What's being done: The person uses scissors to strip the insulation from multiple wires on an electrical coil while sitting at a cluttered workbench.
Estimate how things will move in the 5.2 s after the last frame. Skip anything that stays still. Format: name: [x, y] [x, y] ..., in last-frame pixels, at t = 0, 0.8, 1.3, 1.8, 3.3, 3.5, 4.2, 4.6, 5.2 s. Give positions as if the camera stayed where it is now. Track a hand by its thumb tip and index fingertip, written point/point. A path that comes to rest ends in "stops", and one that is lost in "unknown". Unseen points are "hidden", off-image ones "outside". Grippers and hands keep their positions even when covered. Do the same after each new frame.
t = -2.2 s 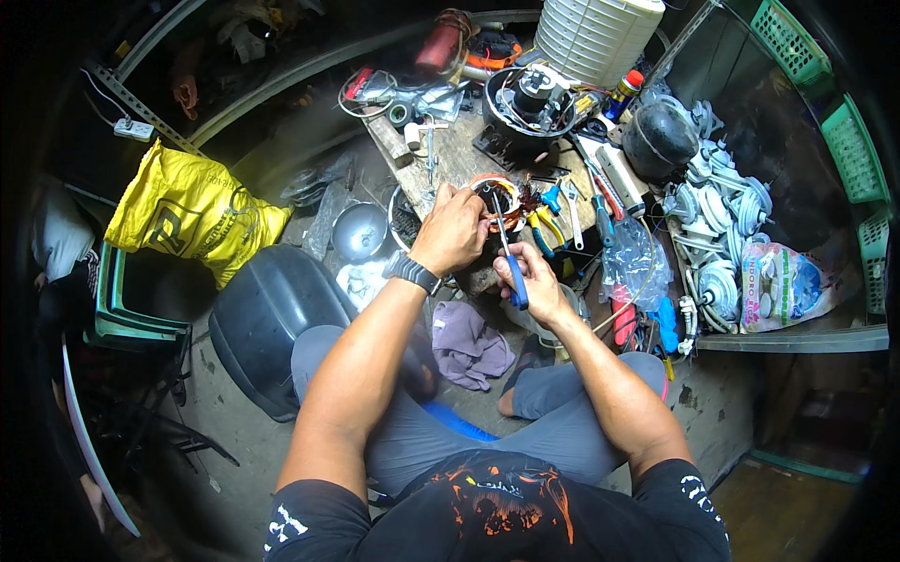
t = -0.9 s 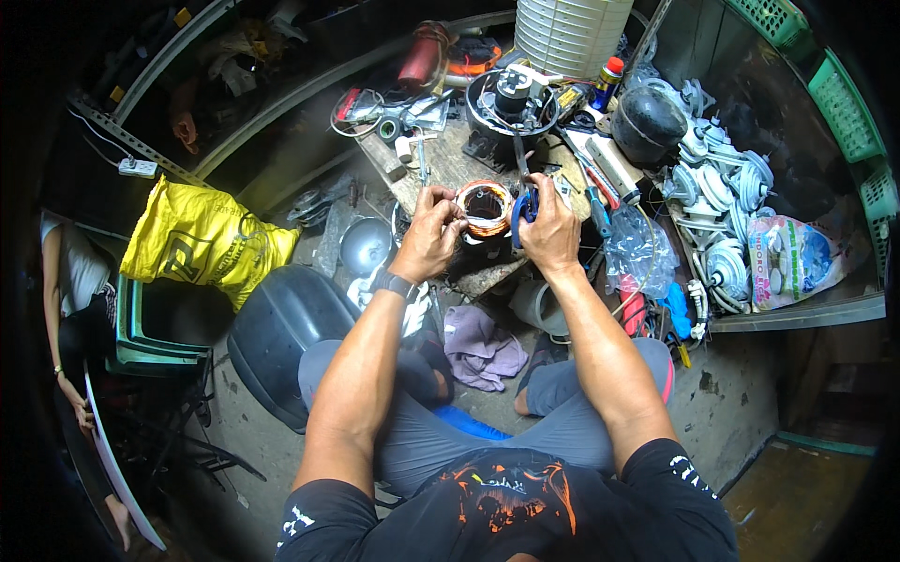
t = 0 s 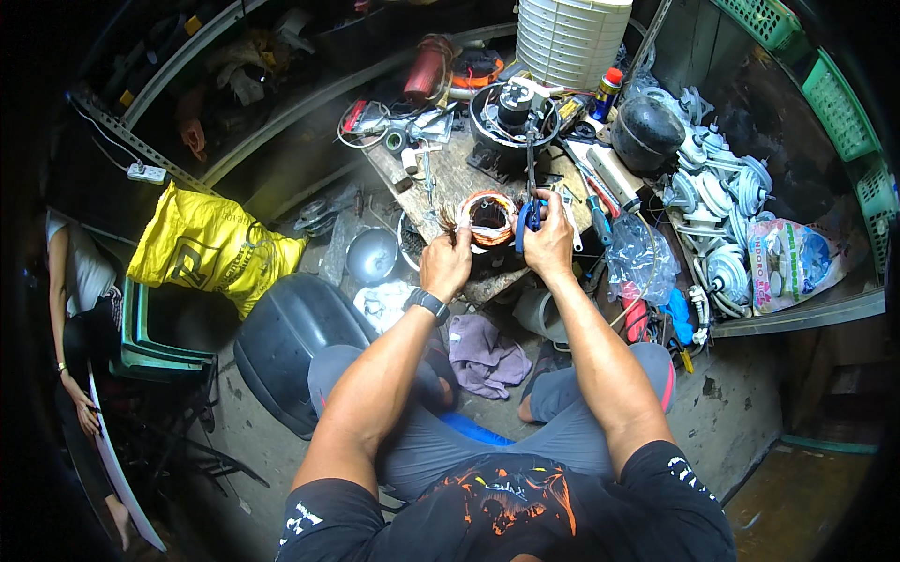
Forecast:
blue-handled scissors: [532, 194] [545, 192] [556, 249] [516, 290] [523, 255] [525, 271] [514, 286] [509, 283] [524, 276]
left hand: [467, 228]/[447, 246] [470, 228]/[456, 221] [486, 238]/[487, 232] [480, 239]/[479, 235] [480, 241]/[475, 228] [479, 244]/[476, 226] [477, 227]/[476, 222] [478, 226]/[481, 221] [479, 219]/[475, 221]
right hand: [512, 218]/[537, 194] [519, 213]/[536, 190] [537, 259]/[545, 245] [513, 297]/[505, 302] [506, 241]/[523, 272] [512, 267]/[521, 283] [498, 301]/[510, 280] [501, 291]/[499, 293] [516, 281]/[515, 290]

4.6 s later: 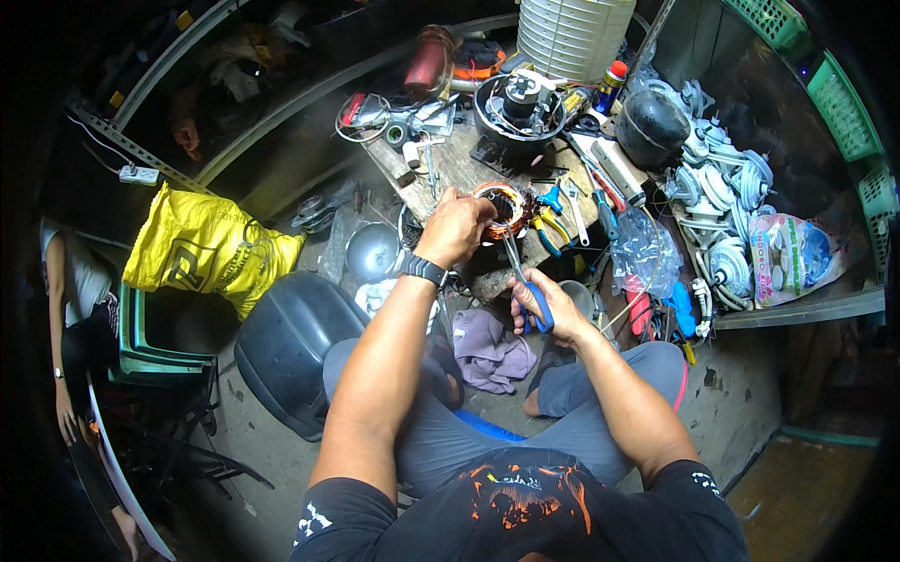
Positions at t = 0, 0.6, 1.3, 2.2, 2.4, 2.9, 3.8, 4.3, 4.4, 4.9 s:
blue-handled scissors: [520, 278] [536, 271] [539, 277] [544, 255] [548, 234] [547, 218] [548, 249] [531, 284] stops
right hand: [513, 286]/[509, 287] [528, 277]/[526, 285] [530, 284]/[526, 289] [541, 244]/[535, 273] [529, 223]/[543, 258] [525, 209]/[555, 244] [530, 256]/[534, 263] [527, 286]/[518, 296] [524, 287]/[516, 297] [524, 283]/[528, 297]

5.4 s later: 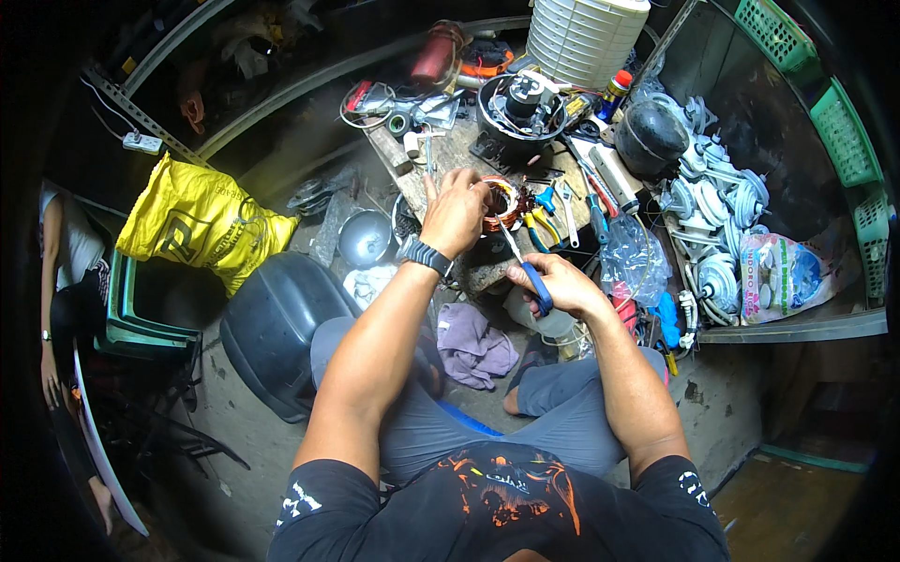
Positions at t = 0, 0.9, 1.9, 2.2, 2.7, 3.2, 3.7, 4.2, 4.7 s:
blue-handled scissors: [522, 261] [509, 254] [512, 245] [545, 221] [524, 199] [522, 197] [518, 194] [526, 192] [533, 186]
left hand: [481, 206]/[482, 201] [486, 228]/[483, 215] [483, 227]/[474, 215] [489, 231]/[493, 211] [475, 216]/[473, 210] [489, 230]/[488, 220] [477, 223]/[477, 214] [480, 219]/[444, 187] [454, 209]/[442, 184]
right hand: [507, 270]/[512, 279] [492, 267]/[502, 268] [494, 254]/[505, 255] [507, 232]/[554, 203] [491, 229]/[537, 179] [499, 223]/[531, 177] [503, 215]/[531, 175] [500, 215]/[535, 180] [518, 203]/[540, 180]

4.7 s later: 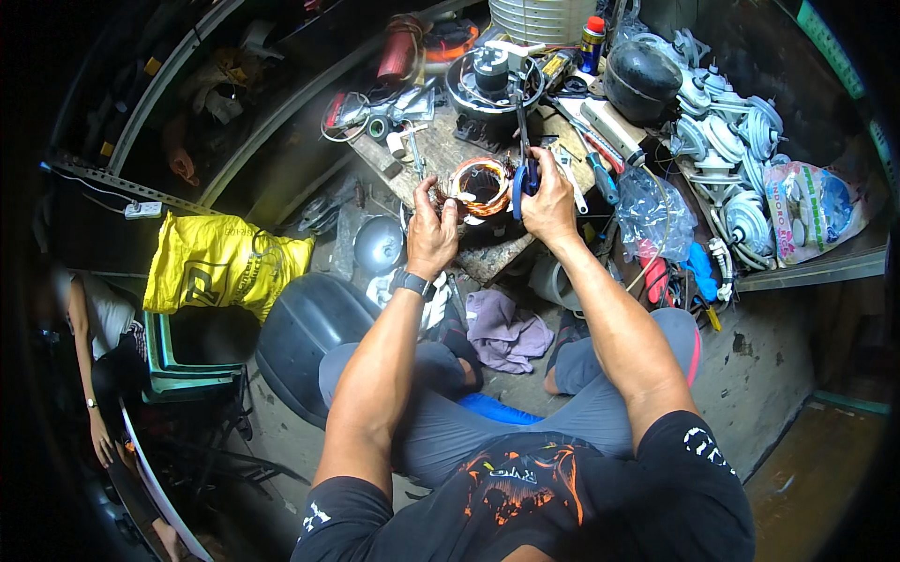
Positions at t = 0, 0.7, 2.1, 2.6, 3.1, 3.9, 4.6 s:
blue-handled scissors: [525, 157] [534, 272] [538, 229] [540, 230] [516, 238] [543, 208] [521, 171]
left hand: [450, 199]/[433, 177] [484, 214]/[486, 207] [489, 211]/[479, 199] [487, 210]/[474, 196] [486, 203]/[482, 196] [476, 199]/[473, 194] [477, 199]/[466, 190]
right hand: [512, 179]/[530, 150] [531, 274]/[526, 280] [518, 223]/[537, 245] [519, 233]/[540, 242] [499, 251]/[506, 240] [506, 223]/[537, 193] [510, 191]/[527, 155]

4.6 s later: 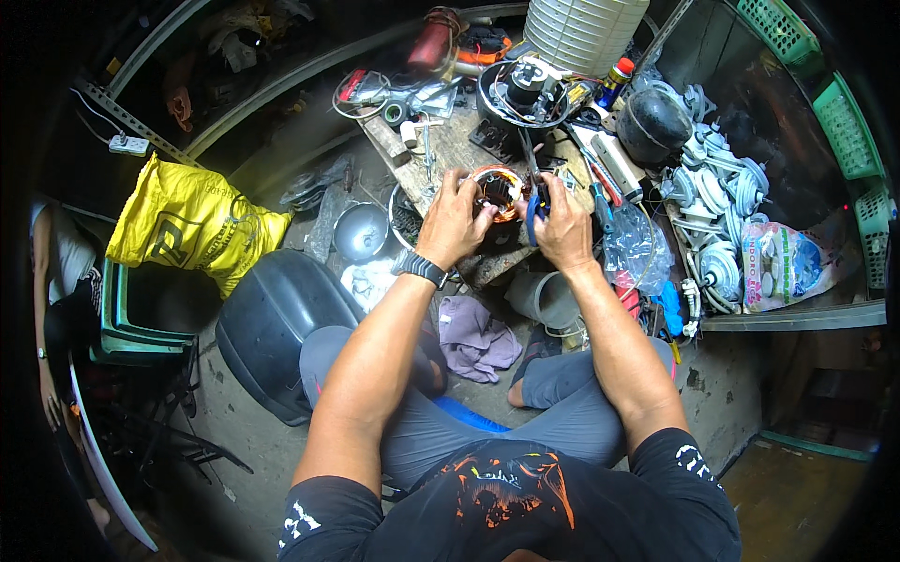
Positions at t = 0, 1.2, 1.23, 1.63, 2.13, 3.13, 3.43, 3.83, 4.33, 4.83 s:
blue-handled scissors: [534, 187] [528, 270] [528, 269] [529, 266] [536, 260] [520, 267] [535, 263] stops
left hand: [484, 205]/[475, 194] [488, 217]/[490, 208] [488, 217]/[489, 208] [487, 219]/[482, 207] [492, 215]/[485, 204] [493, 221]/[497, 212] [498, 215]/[498, 206] [496, 217]/[493, 206] stops
right hand: [519, 204]/[543, 173] [522, 274]/[517, 282] [521, 271]/[515, 281] [523, 265]/[516, 280] [535, 246]/[526, 273] [500, 284]/[512, 268] [532, 262]/[517, 269] [556, 249]/[517, 268] stops

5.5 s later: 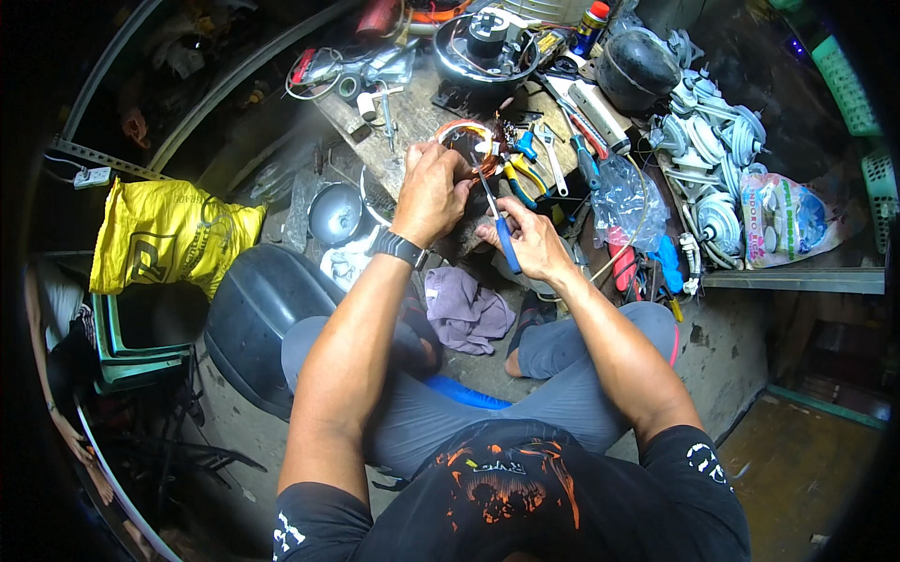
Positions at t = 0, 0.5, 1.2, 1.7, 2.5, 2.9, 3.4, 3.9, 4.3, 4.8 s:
blue-handled scissors: [498, 218] [514, 201] [509, 202] [506, 152] [502, 142] [495, 143] [520, 129] [515, 225] stops
left hand: [465, 185]/[464, 172] [474, 173]/[472, 167] [478, 173]/[470, 165] [459, 175]/[459, 163] [457, 177]/[463, 148] [468, 172]/[469, 155] [458, 173]/[459, 160] [453, 175]/[460, 149] [460, 185]/[460, 150] [464, 173]/[459, 155]
right hand: [477, 234]/[497, 213] [500, 217]/[508, 207] [491, 222]/[506, 206] [479, 177]/[518, 131] [485, 161]/[515, 126] [491, 158]/[510, 122] [502, 144]/[528, 115] [521, 220]/[500, 236] [509, 223]/[496, 239] [517, 206]/[495, 229]

